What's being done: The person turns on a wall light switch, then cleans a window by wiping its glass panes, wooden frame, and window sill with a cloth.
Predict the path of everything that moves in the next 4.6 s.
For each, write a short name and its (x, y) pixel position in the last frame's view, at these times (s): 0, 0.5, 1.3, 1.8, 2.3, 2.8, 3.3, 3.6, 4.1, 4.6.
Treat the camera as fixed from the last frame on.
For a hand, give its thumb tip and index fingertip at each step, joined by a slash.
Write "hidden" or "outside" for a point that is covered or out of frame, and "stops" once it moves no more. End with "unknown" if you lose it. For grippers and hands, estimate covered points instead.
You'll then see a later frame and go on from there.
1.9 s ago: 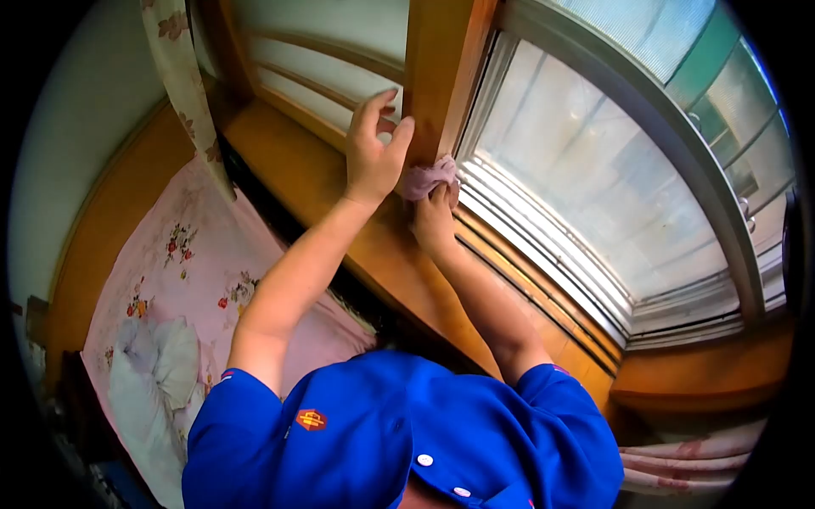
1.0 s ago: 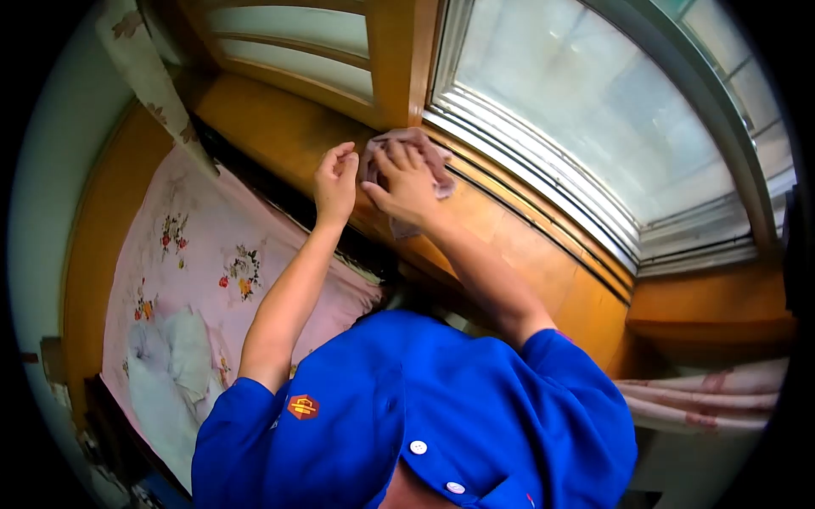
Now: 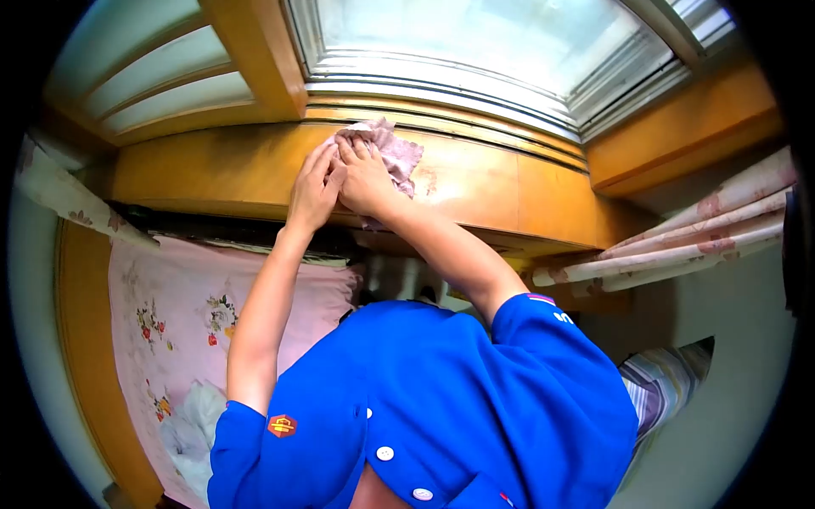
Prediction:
pinkish cleaning cloth: (382, 158) (550, 196) (577, 204) (574, 198) (543, 186) (447, 168) (430, 155) (404, 156) stops
left hand: (345, 166)/(335, 144) (371, 173)/(359, 157) (369, 174)/(362, 157) (370, 176)/(363, 158) (371, 175)/(363, 157) (372, 176)/(359, 159) (374, 179)/(360, 161) (369, 179)/(358, 162) (366, 181)/(357, 169) (361, 185)/(356, 174)
right hand: (334, 173)/(329, 149) (527, 188)/(536, 164) (559, 186)/(580, 169) (581, 184)/(600, 174) (541, 183)/(549, 166) (436, 164)/(449, 142) (418, 159)/(431, 135) (396, 164)/(404, 137) stops

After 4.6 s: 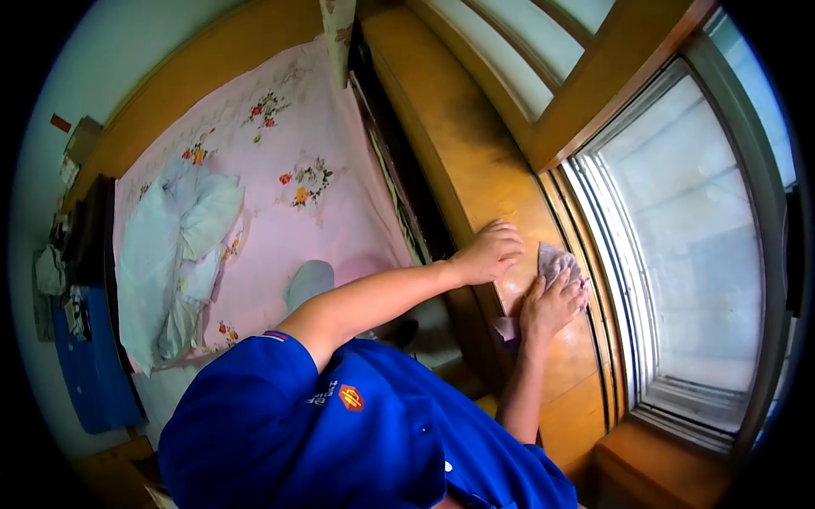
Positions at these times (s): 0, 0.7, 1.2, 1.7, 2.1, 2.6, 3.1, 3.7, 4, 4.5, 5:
pinkish cleaning cloth: (553, 277) (476, 127) (468, 110) (465, 98) (464, 105) (446, 77) (385, 16) (388, 12) (390, 8) (366, 2) (379, 3)
left hand: (514, 263)/(521, 253) (417, 80)/(422, 79) (407, 52)/(409, 48) (404, 52)/(407, 48) (403, 53)/(406, 49) (403, 49)/(406, 46) (389, 31)/(397, 19) (397, 22)/(405, 17) (397, 20)/(405, 18) (375, 7)/(380, 2) outside
right hand: (541, 279)/(569, 269) (463, 127)/(491, 121) (460, 104)/(485, 99) (454, 98)/(481, 92) (451, 101)/(480, 102) (433, 67)/(460, 67) (396, 32)/(413, 31) (394, 48)/(410, 42) stops

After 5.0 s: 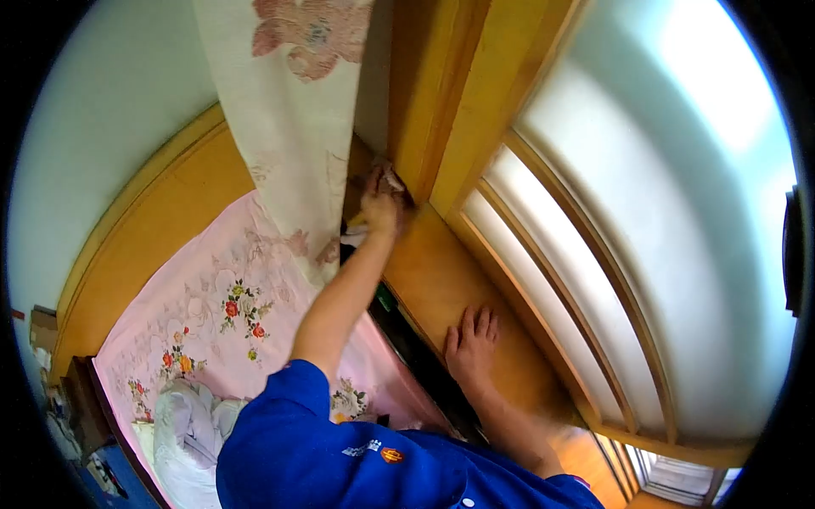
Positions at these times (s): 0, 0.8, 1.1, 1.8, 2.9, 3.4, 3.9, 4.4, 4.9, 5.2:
pinkish cleaning cloth: (386, 188) (443, 90) (420, 147) outside hidden hidden hidden outside (431, 201) (431, 190)
left hand: (380, 177)/(380, 166) (436, 80)/(402, 50) (416, 135)/(378, 118) unknown

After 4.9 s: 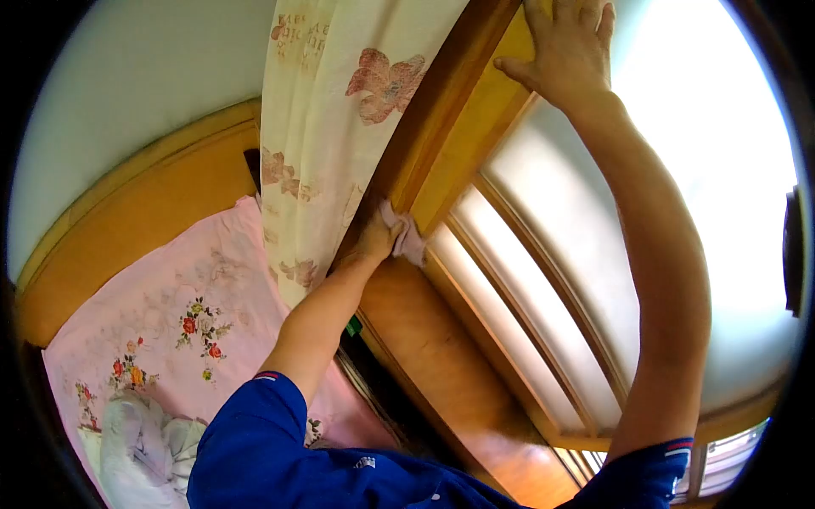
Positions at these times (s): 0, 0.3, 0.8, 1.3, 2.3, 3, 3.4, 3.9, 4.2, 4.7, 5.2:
pinkish cleaning cloth: (400, 234) (401, 225) (528, 4) outside (411, 230) hidden hidden hidden hidden hidden hidden
left hand: (405, 221)/(380, 196) (405, 216)/(386, 192) outside outside (411, 225)/(394, 199) unknown
right hand: (506, 63)/outside (511, 67)/outside (530, 67)/(560, 12) (523, 73)/(537, 16) (525, 235)/(525, 219) (519, 248)/(520, 233) (509, 246)/(512, 228) (515, 246)/(514, 224) (512, 248)/(518, 237) stops

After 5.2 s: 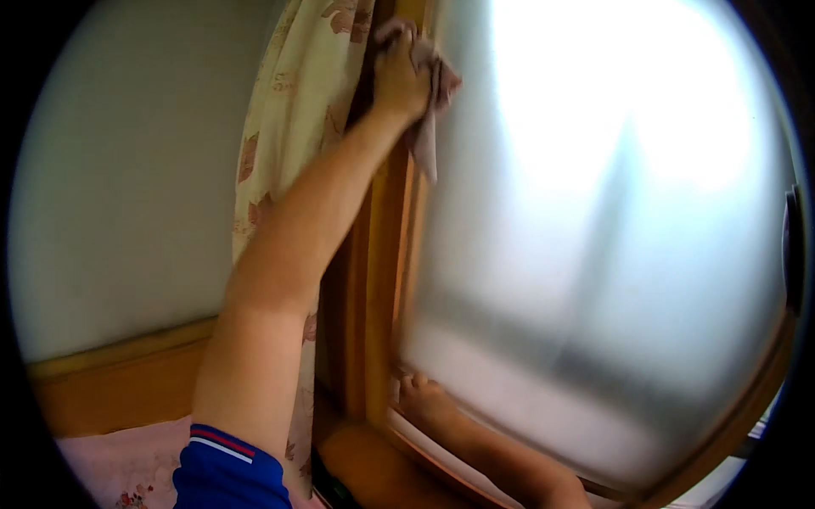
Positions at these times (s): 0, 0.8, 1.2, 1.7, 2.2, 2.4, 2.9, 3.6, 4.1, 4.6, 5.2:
pinkish cleaning cloth: (425, 81) (392, 255) (377, 358) (381, 429) (376, 419) (376, 425) (380, 386) (397, 342) (440, 290) hidden (743, 81)
left hand: (427, 67)/(408, 32) (410, 256)/(389, 216) (397, 372)/(375, 339) (390, 423)/(370, 409) (383, 420)/(367, 400) (383, 421)/(365, 404) (385, 387)/(389, 379) (432, 351)/(395, 315) (484, 284)/(451, 237) unknown
right hand: (407, 402)/(412, 394) (411, 398)/(414, 389) (428, 403)/(420, 396) (428, 402)/(422, 400) (428, 404)/(430, 405) (426, 401)/(423, 399) (431, 403)/(424, 400) (453, 434)/(445, 428) unknown

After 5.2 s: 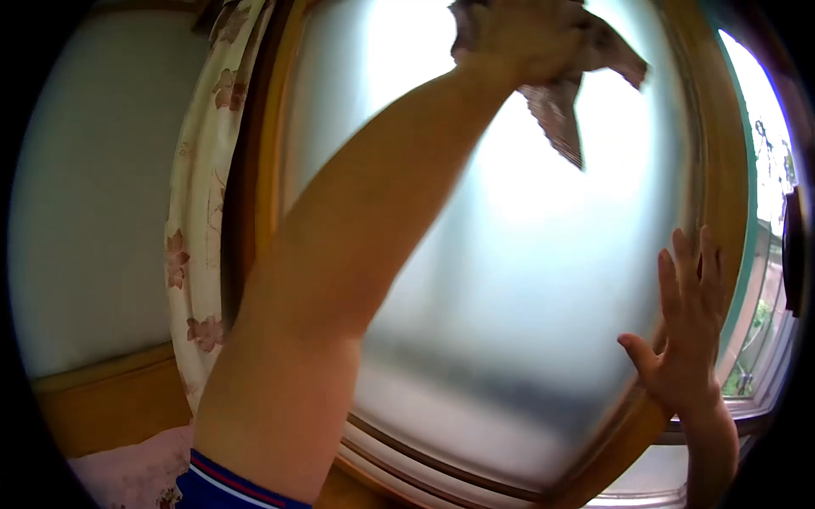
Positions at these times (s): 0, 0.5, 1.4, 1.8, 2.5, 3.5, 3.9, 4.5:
pinkish cleaning cloth: (548, 57) (310, 88) (662, 68) (396, 29) (395, 67) (307, 88) (391, 56) (555, 26)
left hand: (587, 34)/(564, 10) (323, 78)/(320, 57) (693, 47)/(680, 28) (417, 24)/(423, 9) (431, 62)/(428, 28) (310, 79)/(308, 60) (435, 52)/(435, 41) (574, 15)/outside
right hand: (635, 338)/(659, 252) (620, 333)/(652, 250) (620, 347)/(656, 262) (617, 339)/(648, 251) (602, 303)/(618, 212) unknown

